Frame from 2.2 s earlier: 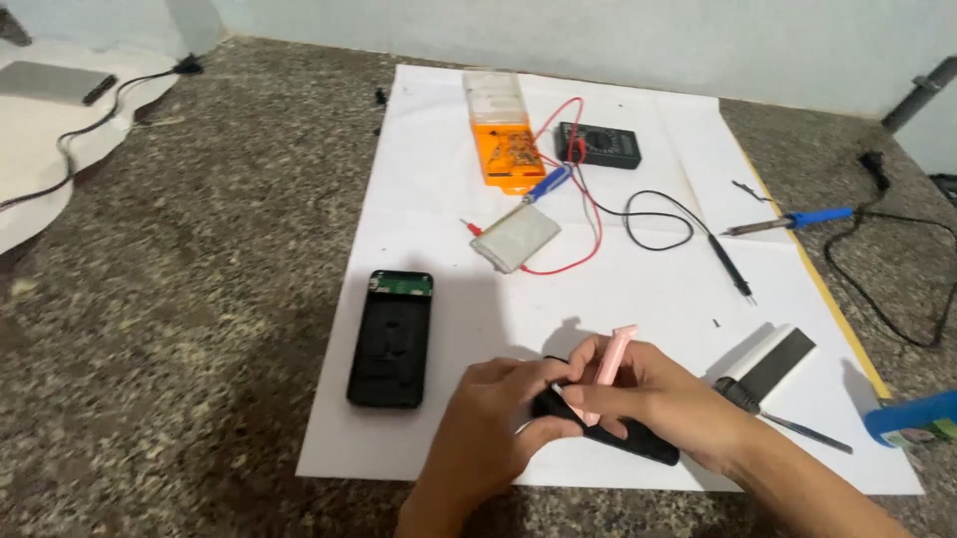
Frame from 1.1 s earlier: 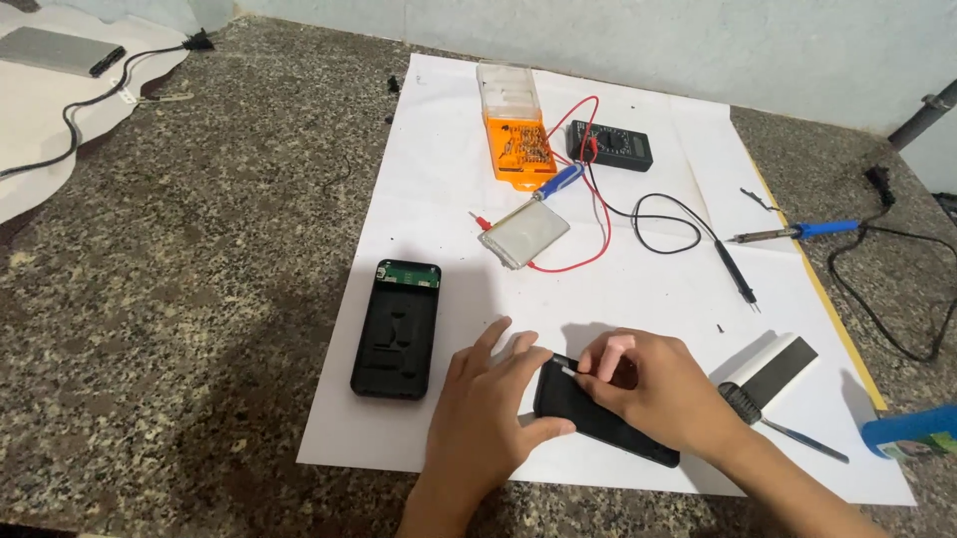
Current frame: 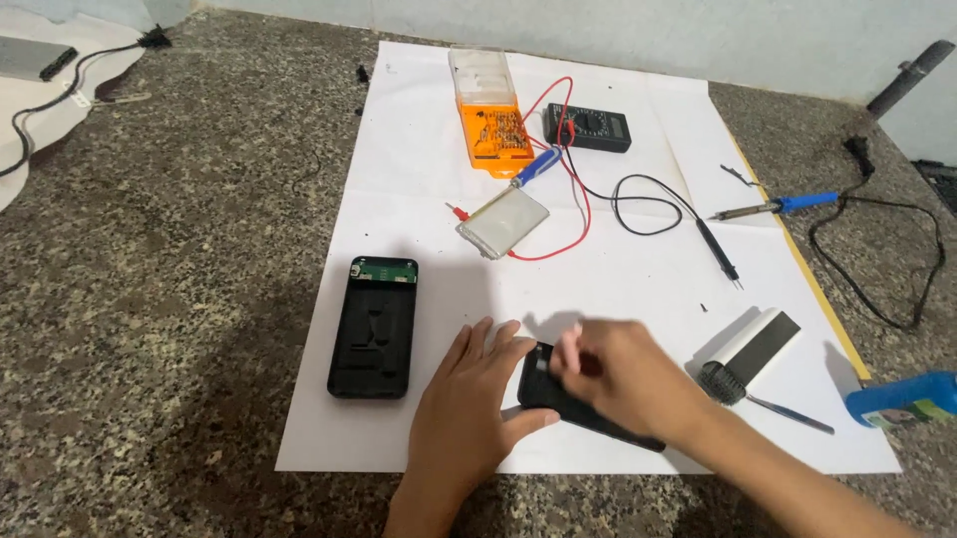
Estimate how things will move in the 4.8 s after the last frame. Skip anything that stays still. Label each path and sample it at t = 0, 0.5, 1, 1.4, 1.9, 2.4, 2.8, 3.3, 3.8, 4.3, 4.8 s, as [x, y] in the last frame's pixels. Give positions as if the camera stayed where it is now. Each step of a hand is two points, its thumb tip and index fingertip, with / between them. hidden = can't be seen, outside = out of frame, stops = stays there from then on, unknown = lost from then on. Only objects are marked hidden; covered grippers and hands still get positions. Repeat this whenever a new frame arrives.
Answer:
right hand: [556, 371]/[583, 386] [558, 386]/[559, 392] [554, 383]/[566, 388] [546, 370]/[569, 382] [548, 365]/[579, 379] [552, 387]/[579, 389] [549, 358]/[582, 373] [550, 386]/[572, 390] [547, 372]/[572, 382] [562, 358]/[584, 373] [554, 359]/[579, 374]

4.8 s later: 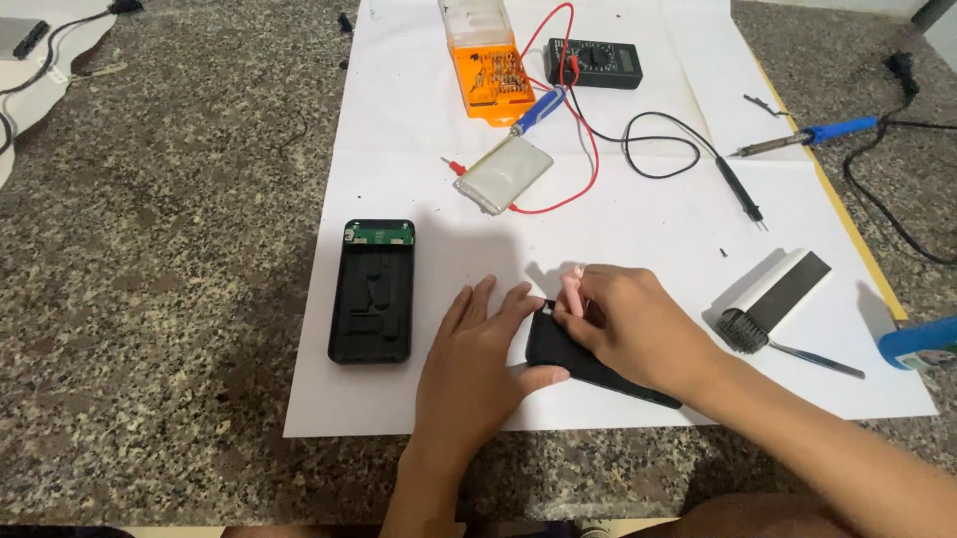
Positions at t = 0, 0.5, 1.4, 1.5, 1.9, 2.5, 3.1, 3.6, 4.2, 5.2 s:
pink-handled scraping tool: [571, 293] [570, 313] [599, 304] [599, 304] [604, 302] [606, 303] [614, 320] [619, 335] [631, 313] [615, 307]
left hand: [565, 376]/[537, 303] [562, 377]/[538, 294] [551, 344]/[548, 331] [548, 343]/[547, 337] [549, 344]/[547, 342] [557, 347]/[552, 324] [564, 370]/[558, 372] [562, 356]/[569, 371] [570, 361]/[574, 370] [574, 365]/[567, 383]
right hand: [562, 315]/[588, 328] [550, 339]/[578, 347] [562, 336]/[570, 354] [562, 338]/[576, 358] [573, 341]/[580, 351] [572, 343]/[583, 361] [584, 367]/[591, 377] [593, 357]/[607, 357] [603, 365]/[615, 377] [598, 355]/[647, 362]

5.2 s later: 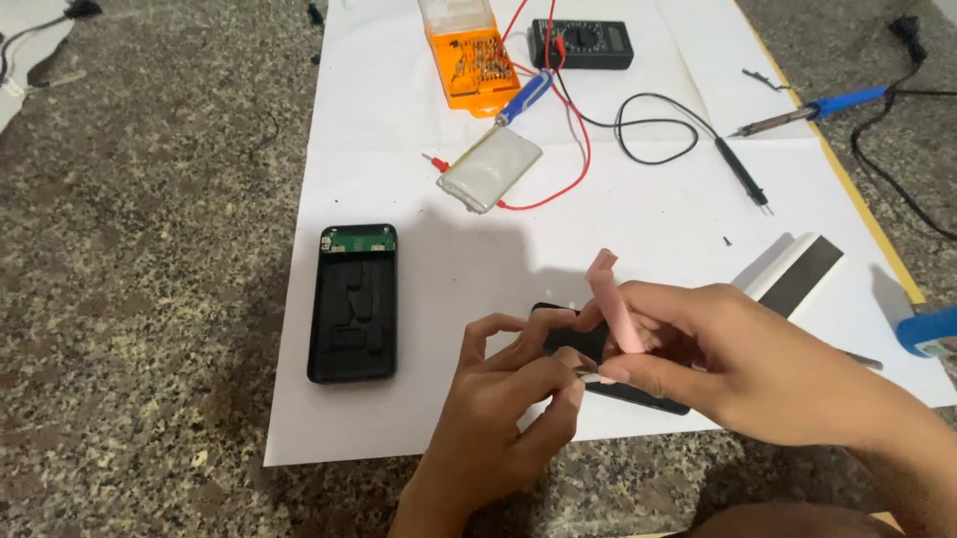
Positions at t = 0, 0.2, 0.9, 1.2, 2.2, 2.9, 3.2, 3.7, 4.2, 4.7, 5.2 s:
pink-handled scraping tool: [618, 312] [628, 304] [602, 336] [607, 329] [611, 290] [576, 309] [575, 309] [572, 317] [564, 315] [573, 303] [559, 347]
left hand: [575, 383]/[567, 403] [548, 374]/[554, 382] [594, 399]/[573, 420] [594, 383]/[561, 435] [537, 334]/[528, 311] [564, 381]/[531, 310] [566, 383]/[533, 311] [564, 381]/[538, 312] [563, 383]/[538, 315] stops
right hand: [601, 366]/[656, 373] [613, 363]/[580, 334] [596, 380]/[639, 381] [602, 370]/[648, 367] [591, 325]/[597, 327] [560, 317]/[559, 329] [569, 326]/[574, 335] [571, 347]/[576, 354] [568, 342]/[586, 350] [556, 314]/[571, 339] [551, 378]/[582, 377]

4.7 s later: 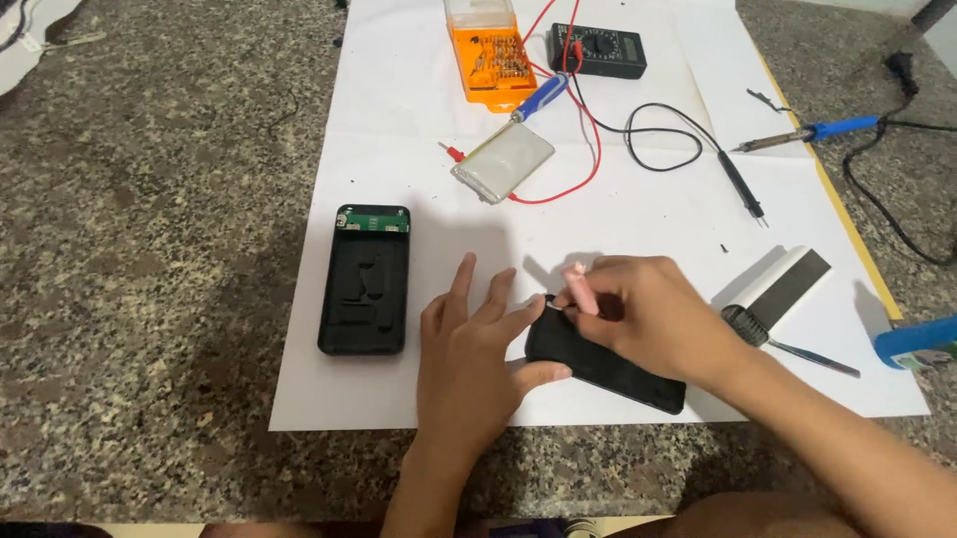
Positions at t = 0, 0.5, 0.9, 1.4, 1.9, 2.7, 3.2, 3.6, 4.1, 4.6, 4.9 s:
pink-handled scraping tool: [582, 291] [566, 331] [581, 311] [567, 335] [591, 306] [599, 303] [561, 332] [583, 293] [560, 333] [562, 320] [573, 332]
left hand: [563, 374]/[541, 304] [564, 375]/[542, 302] [562, 371]/[546, 302] [568, 385]/[547, 305] [562, 383]/[546, 310] [564, 389]/[548, 312] [561, 382]/[562, 313] [560, 388]/[548, 316] [564, 384]/[559, 316] stops
right hand: [565, 301]/[577, 325] [556, 362]/[588, 361] [570, 338]/[576, 344] [563, 360]/[587, 361] [577, 320]/[569, 332] [583, 337]/[565, 343] [555, 366]/[568, 373] [581, 320]/[586, 335] [561, 369]/[534, 373] [556, 353]/[541, 363] [574, 370]/[552, 381]

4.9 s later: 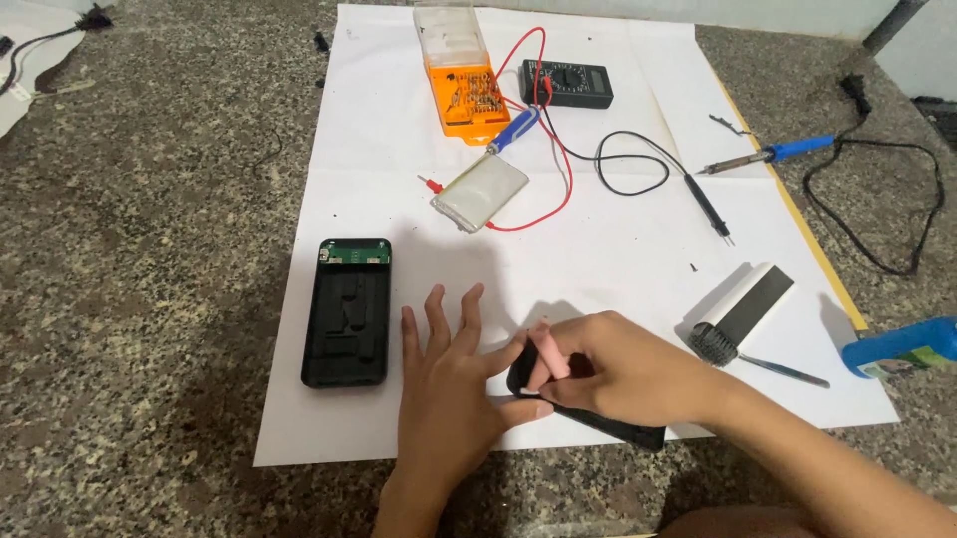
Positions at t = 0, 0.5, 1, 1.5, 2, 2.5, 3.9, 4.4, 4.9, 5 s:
pink-handled scraping tool: [550, 353] [535, 351] [564, 315] [532, 356] [538, 350] [548, 347] [550, 352] [540, 366] [555, 329] [550, 333]
right hand: [553, 390]/[531, 401] [535, 383]/[520, 383] [563, 347]/[558, 353] [557, 383]/[525, 395] [541, 365]/[539, 375] [549, 362]/[546, 372] [555, 367]/[553, 382] [550, 378]/[554, 390] [558, 345]/[557, 357] [553, 347]/[560, 357]

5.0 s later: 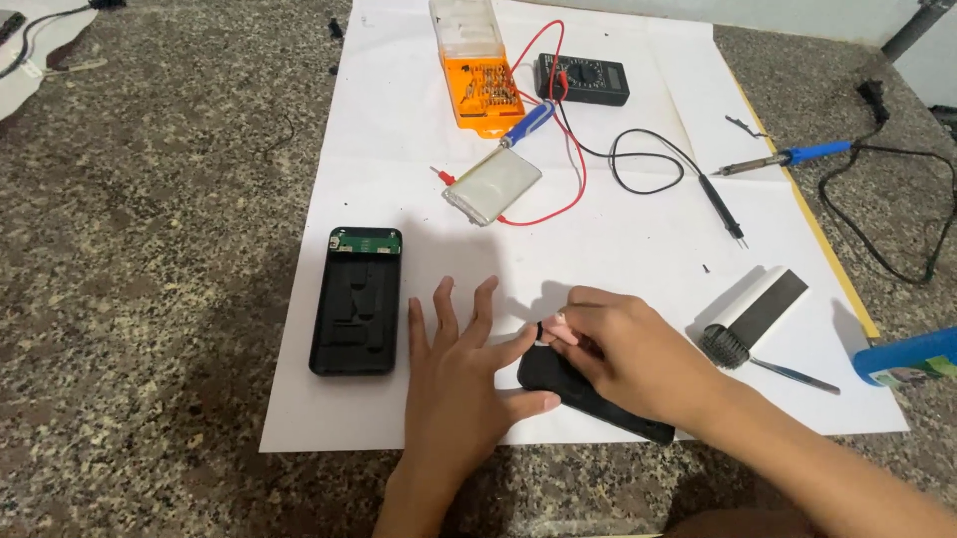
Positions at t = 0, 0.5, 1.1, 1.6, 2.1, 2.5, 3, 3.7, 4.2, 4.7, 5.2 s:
pink-handled scraping tool: [561, 330] [572, 344] [569, 360] [568, 326] [575, 347] [560, 338] [572, 326] [578, 319] [558, 347] [559, 330] [552, 359]
right hand: [563, 344]/[569, 355] [568, 370]/[593, 372] [574, 387]/[554, 404] [560, 333]/[575, 351] [573, 376]/[558, 380] [556, 350]/[558, 369] [561, 340]/[561, 353] [569, 330]/[565, 347] [559, 371]/[545, 378] [565, 338]/[546, 336] [560, 381]/[551, 389]

